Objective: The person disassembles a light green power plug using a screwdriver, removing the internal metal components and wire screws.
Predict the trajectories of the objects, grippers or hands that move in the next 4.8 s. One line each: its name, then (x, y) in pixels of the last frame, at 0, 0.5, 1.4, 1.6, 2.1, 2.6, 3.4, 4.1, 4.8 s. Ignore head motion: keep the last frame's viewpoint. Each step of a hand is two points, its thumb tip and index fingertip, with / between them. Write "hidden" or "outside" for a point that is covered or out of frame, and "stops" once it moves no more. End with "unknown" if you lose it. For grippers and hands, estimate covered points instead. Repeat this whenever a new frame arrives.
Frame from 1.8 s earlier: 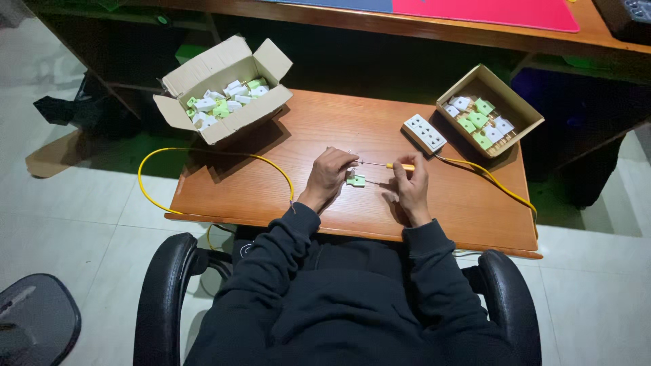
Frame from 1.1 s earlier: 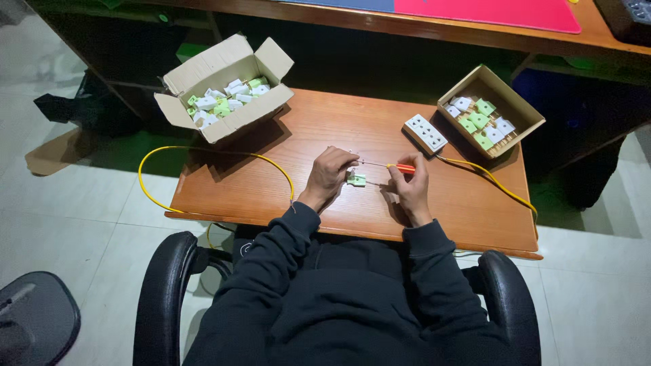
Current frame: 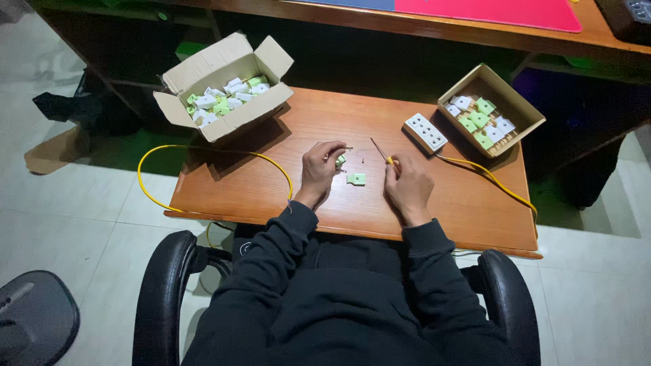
metal plug prong: (348, 148) (350, 155) (355, 159) (356, 157) (364, 152) (365, 173) hidden hidden hidden
left hand: (345, 149)/(346, 146) (348, 157)/(350, 154) (329, 161)/(335, 152) (339, 163)/(343, 153) (362, 184)/(363, 169) (359, 189)/(354, 178) (358, 189)/(357, 182) (356, 189)/(349, 188) (353, 190)/(348, 187)
right hand: (388, 166)/(392, 158) (352, 166)/(350, 156) (356, 160)/(357, 160) (357, 160)/(358, 158) (365, 154)/(365, 154) (365, 174)/(366, 174) (367, 182)/(362, 184) (339, 160)/(332, 160) (327, 154)/(329, 156)

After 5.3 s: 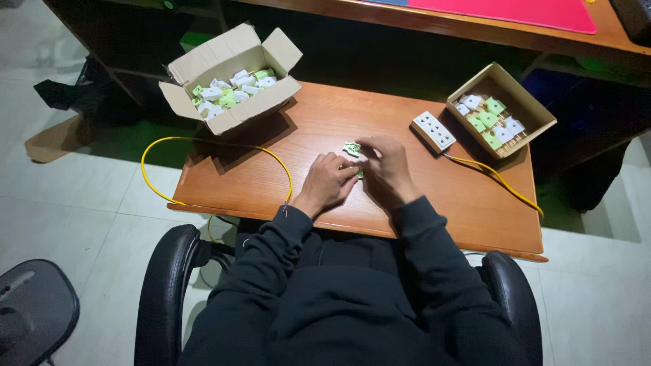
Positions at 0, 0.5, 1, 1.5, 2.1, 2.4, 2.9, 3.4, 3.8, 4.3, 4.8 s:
light green plug casing half: (352, 148) (352, 148) (352, 148) (352, 148) (352, 148) (352, 148) (352, 148) (350, 150) (355, 159) (352, 169) (349, 169)
left hand: (356, 178)/(356, 173) (355, 177)/(357, 171) (355, 177)/(357, 173) (355, 178)/(356, 174) (354, 178)/(357, 173) (355, 178)/(357, 167) (353, 179)/(352, 164) (352, 179)/(350, 166) stops
right hand: (359, 148)/(356, 143) (364, 177)/(359, 176) (368, 178)/(361, 179) (371, 178)/(365, 179) (367, 178)/(360, 178) (375, 157)/(368, 151) (354, 155)/(349, 148) (350, 156)/(348, 148) (362, 164)/(358, 155) (358, 174)/(356, 170) (358, 171)/(355, 170)

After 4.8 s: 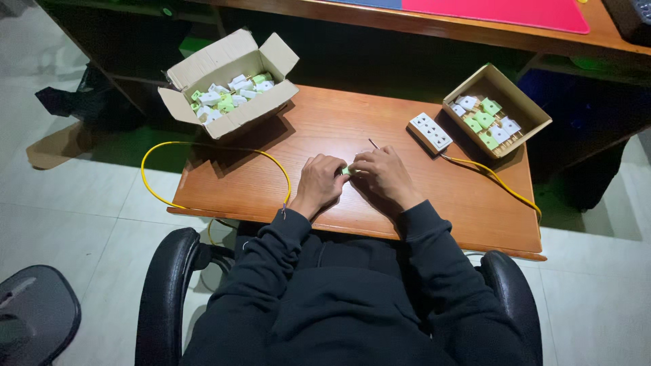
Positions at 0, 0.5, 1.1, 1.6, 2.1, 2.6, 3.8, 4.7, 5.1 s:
light green plug casing half: (346, 170) (347, 170) (350, 170) (352, 166) (346, 152) (351, 153) stops
light green plug casing half: (346, 173) (347, 173) (350, 174) (352, 170) (345, 155) (350, 155) stops
left hand: (347, 179)/(345, 167) (346, 178)/(345, 166) (347, 176)/(346, 171) (352, 176)/(351, 167) (344, 159)/(344, 154) (352, 159)/(349, 156) stops
right hand: (357, 172)/(353, 171) (356, 176)/(350, 167) (354, 175)/(352, 167) (351, 174)/(351, 157) (374, 154)/(374, 146) (366, 158)/(367, 157) (371, 150)/(364, 139) (357, 157)/(356, 155) (355, 157)/(352, 155)

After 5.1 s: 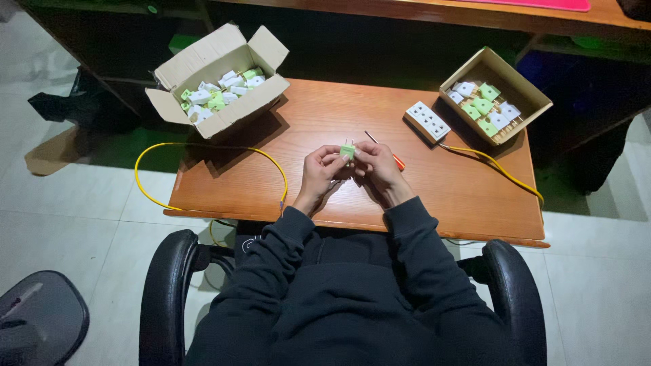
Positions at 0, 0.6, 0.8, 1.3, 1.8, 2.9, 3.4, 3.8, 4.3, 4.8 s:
orange and yellow screwdriver: (389, 154) (389, 154) (389, 154) (381, 154) (370, 164) (377, 167) stops
right hand: (351, 152)/(347, 149) (353, 148)/(348, 146) (353, 149)/(351, 145) (387, 161)/(390, 154) (374, 163)/(374, 160) (377, 165)/(391, 166) (381, 165)/(389, 164) (379, 164)/(389, 164) stops

